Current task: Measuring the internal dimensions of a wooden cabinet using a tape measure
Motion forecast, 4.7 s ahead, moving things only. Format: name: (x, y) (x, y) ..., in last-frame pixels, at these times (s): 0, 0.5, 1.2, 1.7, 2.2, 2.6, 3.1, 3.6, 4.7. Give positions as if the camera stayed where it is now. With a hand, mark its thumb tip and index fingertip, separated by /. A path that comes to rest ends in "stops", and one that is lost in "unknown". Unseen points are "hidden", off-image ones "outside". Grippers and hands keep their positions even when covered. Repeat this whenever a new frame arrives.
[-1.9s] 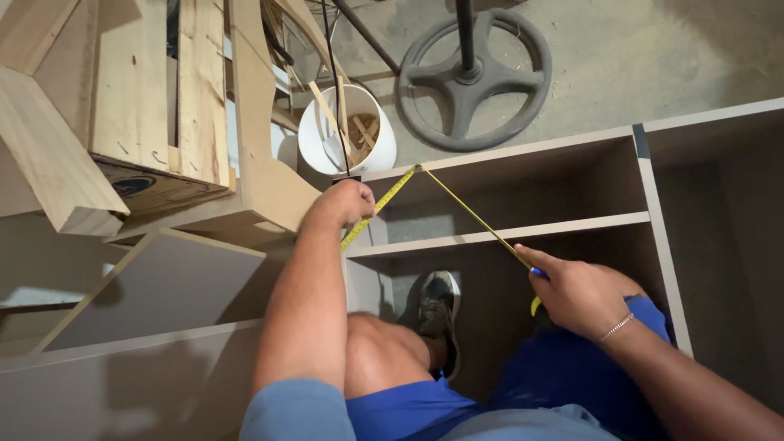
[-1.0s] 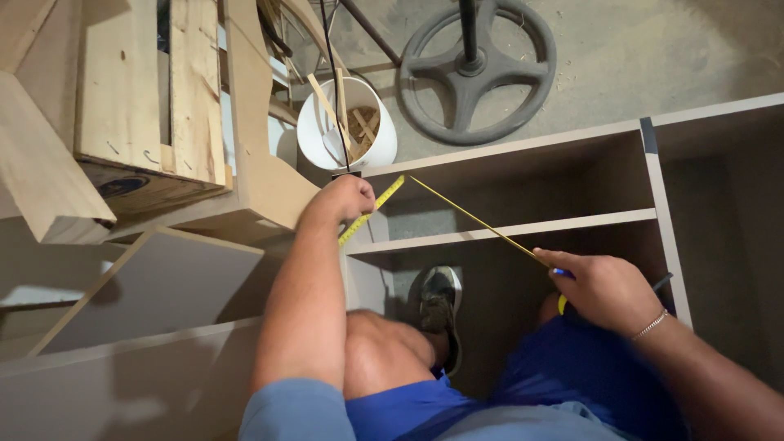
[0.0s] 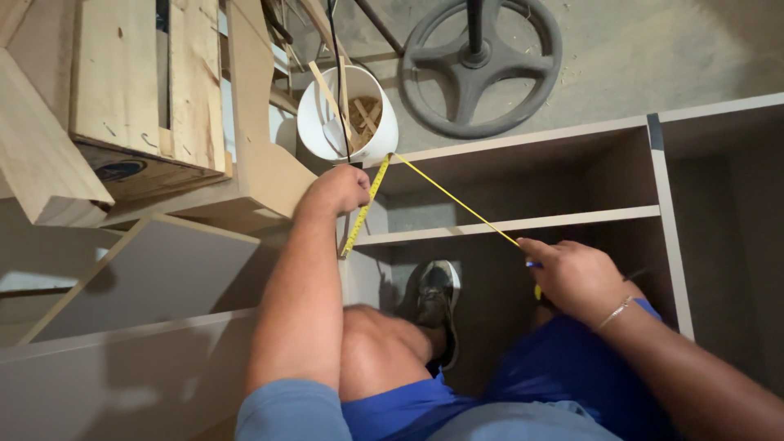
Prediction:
yellow and black tape measure: (541, 290) (514, 298) (571, 261) (599, 288) (565, 298) (505, 329) (482, 294) (536, 273) (495, 289)
left hand: (368, 203)/(369, 204) (370, 199)/(368, 203) (365, 177)/(374, 182) (372, 190)/(382, 198) (369, 201)/(377, 201) (364, 190)/(371, 202) (369, 195)/(374, 202) (371, 188)/(375, 194) (376, 202)/(383, 201)
right hand: (536, 269)/(524, 240) (515, 278)/(512, 261) (561, 228)/(561, 213) (599, 265)/(588, 252) (558, 273)/(556, 256) (497, 298)/(502, 290) (476, 268)/(475, 261) (521, 243)/(523, 234) (489, 254)/(490, 255)

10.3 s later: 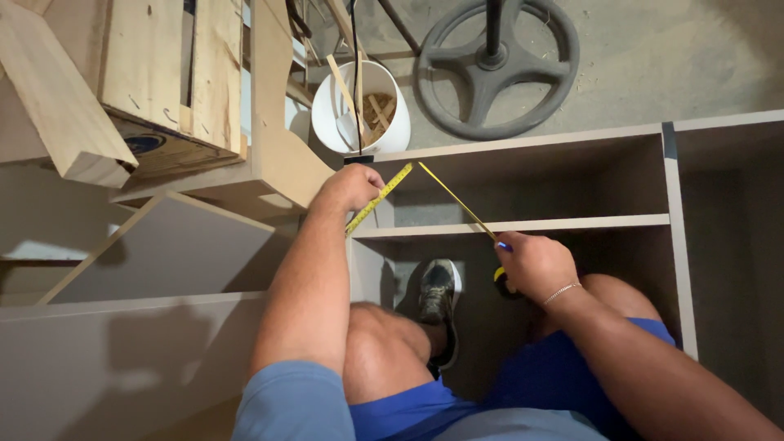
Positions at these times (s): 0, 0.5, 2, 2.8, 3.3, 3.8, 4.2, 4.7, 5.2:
yellow and black tape measure: (505, 281) (506, 279) (485, 266) (484, 254) (484, 253) (482, 258) stops

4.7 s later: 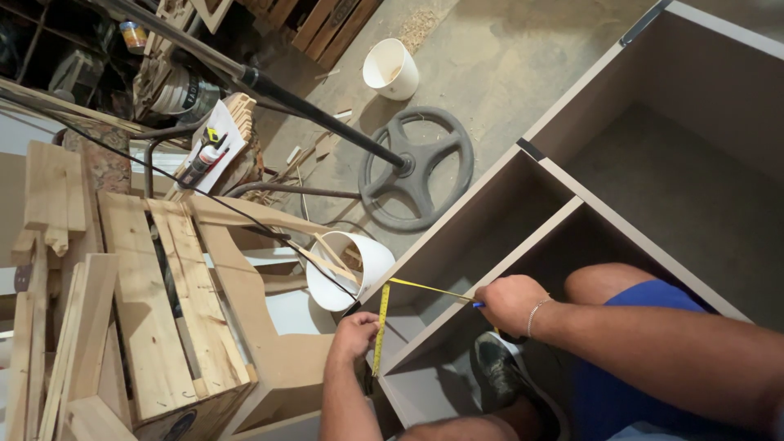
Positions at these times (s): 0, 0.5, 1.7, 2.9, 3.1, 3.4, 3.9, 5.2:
yellow and black tape measure: (496, 322) (497, 324) (506, 328) (508, 327) (509, 328) (510, 328) stops

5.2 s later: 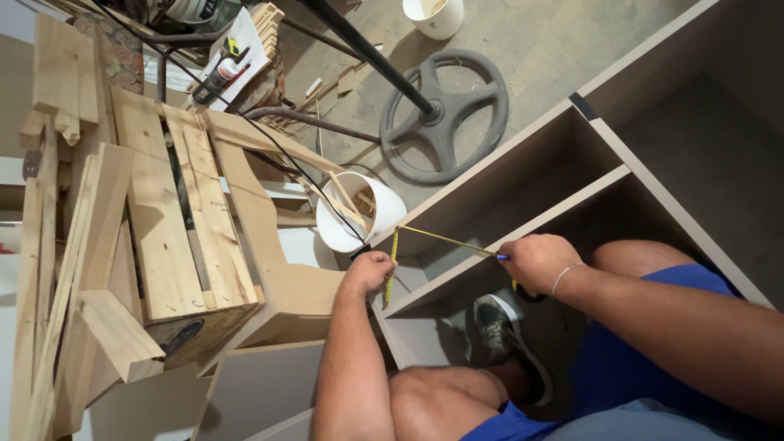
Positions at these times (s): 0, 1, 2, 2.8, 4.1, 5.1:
left hand: (397, 270)/(397, 274) (395, 278)/(393, 277) (391, 279)/(390, 279) (392, 283)/(391, 284) (393, 282)/(393, 285) (386, 291)/(385, 295)

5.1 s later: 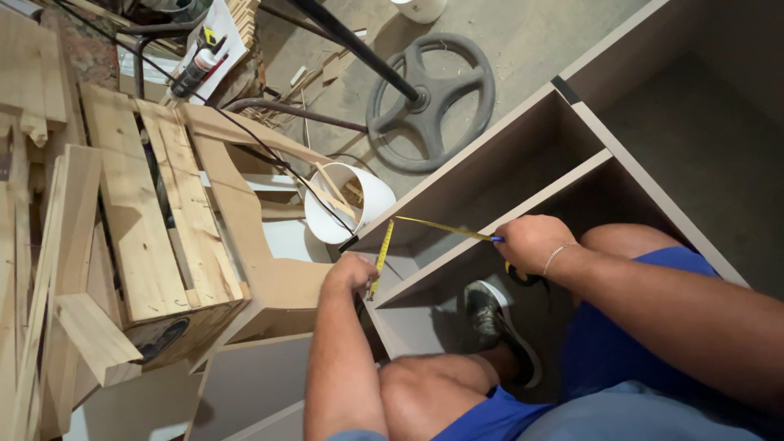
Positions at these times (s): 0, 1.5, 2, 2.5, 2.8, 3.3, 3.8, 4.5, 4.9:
yellow and black tape measure: (518, 271) (523, 270) (523, 269) (522, 270) (519, 271) (519, 269) (517, 272) (500, 305) (478, 328)
left hand: (375, 277)/(375, 281) (376, 289)/(378, 304) stops
right hand: (501, 245)/(503, 245) (504, 245)/(505, 240) (505, 244)/(505, 237) (504, 245)/(504, 239) (504, 246)/(504, 241) (503, 244)/(504, 238) (500, 250)/(503, 248) (484, 281)/(488, 279) (459, 300)/(466, 300)

